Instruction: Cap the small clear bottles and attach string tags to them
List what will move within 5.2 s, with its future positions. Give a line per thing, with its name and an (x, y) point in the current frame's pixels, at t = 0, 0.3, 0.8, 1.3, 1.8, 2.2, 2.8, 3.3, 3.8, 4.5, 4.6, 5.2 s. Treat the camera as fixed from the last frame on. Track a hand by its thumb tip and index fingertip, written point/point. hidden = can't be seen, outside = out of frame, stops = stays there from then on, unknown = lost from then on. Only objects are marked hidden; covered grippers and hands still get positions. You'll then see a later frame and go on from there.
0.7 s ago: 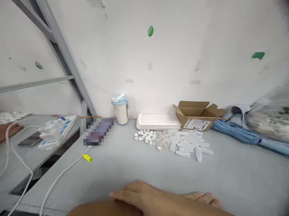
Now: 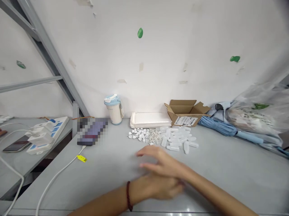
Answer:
white round screw cap: (151, 144) (151, 144) (151, 144) (151, 144) (150, 145) (153, 140) (159, 132) (145, 129) hidden hidden hidden hidden
right hand: (138, 183)/(129, 167) (169, 133)/(167, 134) (166, 140)/(163, 138) (164, 135)/(162, 132) (150, 146)/(152, 142) (149, 146)/(150, 146) (160, 134)/(159, 132) (146, 129)/(146, 128) (170, 129)/(166, 128) (166, 132)/(158, 127) (166, 131)/(158, 127) (159, 134)/(155, 129)

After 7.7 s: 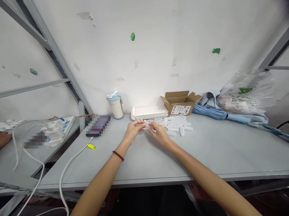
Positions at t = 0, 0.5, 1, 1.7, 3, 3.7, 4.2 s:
small clear bottle: (148, 127) (149, 126) (149, 128) (149, 130) (148, 128) (145, 138) (141, 143)
small white nozzle cap: (145, 123) (147, 122) (148, 124) (149, 125) (149, 124) (146, 132) (142, 137)
left hand: (146, 123)/(145, 123) (148, 125)/(149, 123) (147, 128)/(149, 127) (148, 130)/(150, 125) (150, 132)/(151, 126) (147, 144)/(148, 131) (142, 149)/(143, 138)
right hand: (149, 129)/(147, 126) (149, 129)/(147, 123) (148, 130)/(147, 127) (148, 128)/(148, 126) (150, 130)/(150, 126) (148, 137)/(148, 138) (144, 143)/(144, 144)

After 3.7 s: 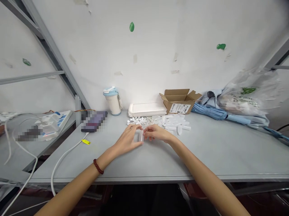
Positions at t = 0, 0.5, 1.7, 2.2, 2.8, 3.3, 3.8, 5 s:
small clear bottle: (141, 136) (136, 140) stops
small clear bottle: hidden hidden hidden hidden hidden (161, 123) (162, 120) (147, 123)
small white nozzle cap: (142, 130) (138, 134) stops
left hand: (143, 142)/(144, 129) (137, 147)/(140, 135) (138, 149)/(138, 137) (138, 135)/(139, 130) (143, 120)/(142, 127) (140, 120)/(144, 120) (139, 119)/(141, 116) (143, 119)/(143, 117)
right hand: (144, 135)/(144, 136) (140, 140)/(140, 141) (139, 143)/(138, 142) (149, 130)/(148, 129) (161, 124)/(159, 127) (158, 124)/(157, 126) (161, 123)/(159, 122) (149, 126)/(145, 122)

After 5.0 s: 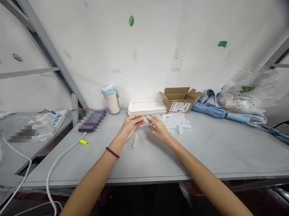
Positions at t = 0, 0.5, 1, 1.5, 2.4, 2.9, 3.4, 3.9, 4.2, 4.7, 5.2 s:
small clear bottle: (147, 122) (147, 122) (146, 121) (145, 122) (146, 121) (146, 121) (148, 120) (148, 121) (148, 122) (144, 132) (141, 141)
small white nozzle cap: (144, 118) (145, 118) (145, 117) (144, 117) (144, 116) (145, 116) (147, 115) (148, 116) (148, 117) (144, 126) (141, 134)
left hand: (143, 118)/(143, 116) (145, 119)/(145, 118) (146, 119)/(146, 118) (145, 119)/(145, 118) (146, 117)/(146, 119) (145, 119)/(144, 117) (150, 125)/(149, 117) (151, 127)/(149, 117) (150, 128)/(150, 118) (146, 138)/(148, 127) (142, 149)/(142, 137)
right hand: (149, 125)/(145, 121) (149, 125)/(145, 120) (148, 125)/(145, 117) (146, 124)/(145, 119) (146, 124)/(145, 118) (147, 124)/(146, 119) (149, 122)/(148, 118) (149, 123)/(150, 118) (150, 124)/(150, 119) (145, 132)/(145, 129) (144, 138)/(146, 142)

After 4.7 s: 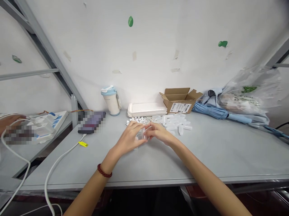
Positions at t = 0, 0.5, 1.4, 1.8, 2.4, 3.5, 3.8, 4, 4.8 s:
small clear bottle: (144, 134) (141, 143) (140, 145) stops
small clear bottle: (171, 132) (171, 132) (171, 132) (171, 132) (171, 132) (166, 133) (166, 132) (165, 132) (163, 117)
small white nozzle cap: (144, 128) (141, 136) (141, 139) (141, 138) (140, 137) hidden hidden hidden hidden
left hand: (146, 140)/(148, 129) (143, 151)/(143, 139) (139, 153)/(140, 137) (141, 152)/(141, 138) (141, 152)/(140, 137) (149, 126)/(154, 126) (150, 131)/(155, 133) (149, 130)/(155, 132) (150, 134)/(157, 133)
right hand: (146, 134)/(146, 131) (144, 140)/(147, 144) (143, 154)/(141, 142) (143, 153)/(141, 143) (144, 153)/(139, 138) (169, 137)/(167, 130) (169, 136)/(166, 129) (167, 135)/(165, 128) (164, 118)/(163, 116)

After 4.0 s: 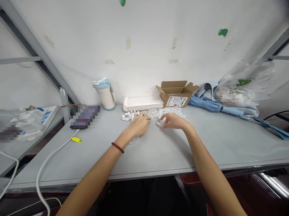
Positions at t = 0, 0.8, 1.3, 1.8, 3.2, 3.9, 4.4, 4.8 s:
small clear bottle: (161, 125) (159, 111) (159, 111) (150, 115) (149, 115) (149, 116) (148, 118) (147, 119)
left hand: (145, 124)/(151, 125) (146, 128)/(153, 126) (143, 124)/(150, 114) (141, 120)/(144, 107) (142, 121)/(150, 112) (143, 116)/(146, 114) (145, 115)/(145, 117) (146, 115)/(146, 117)
right hand: (163, 128)/(161, 122) (160, 112)/(159, 110) (160, 112)/(158, 108) (150, 117)/(149, 116) (148, 120)/(147, 112) (148, 120)/(148, 113) (147, 121)/(146, 115) (145, 123)/(146, 116)

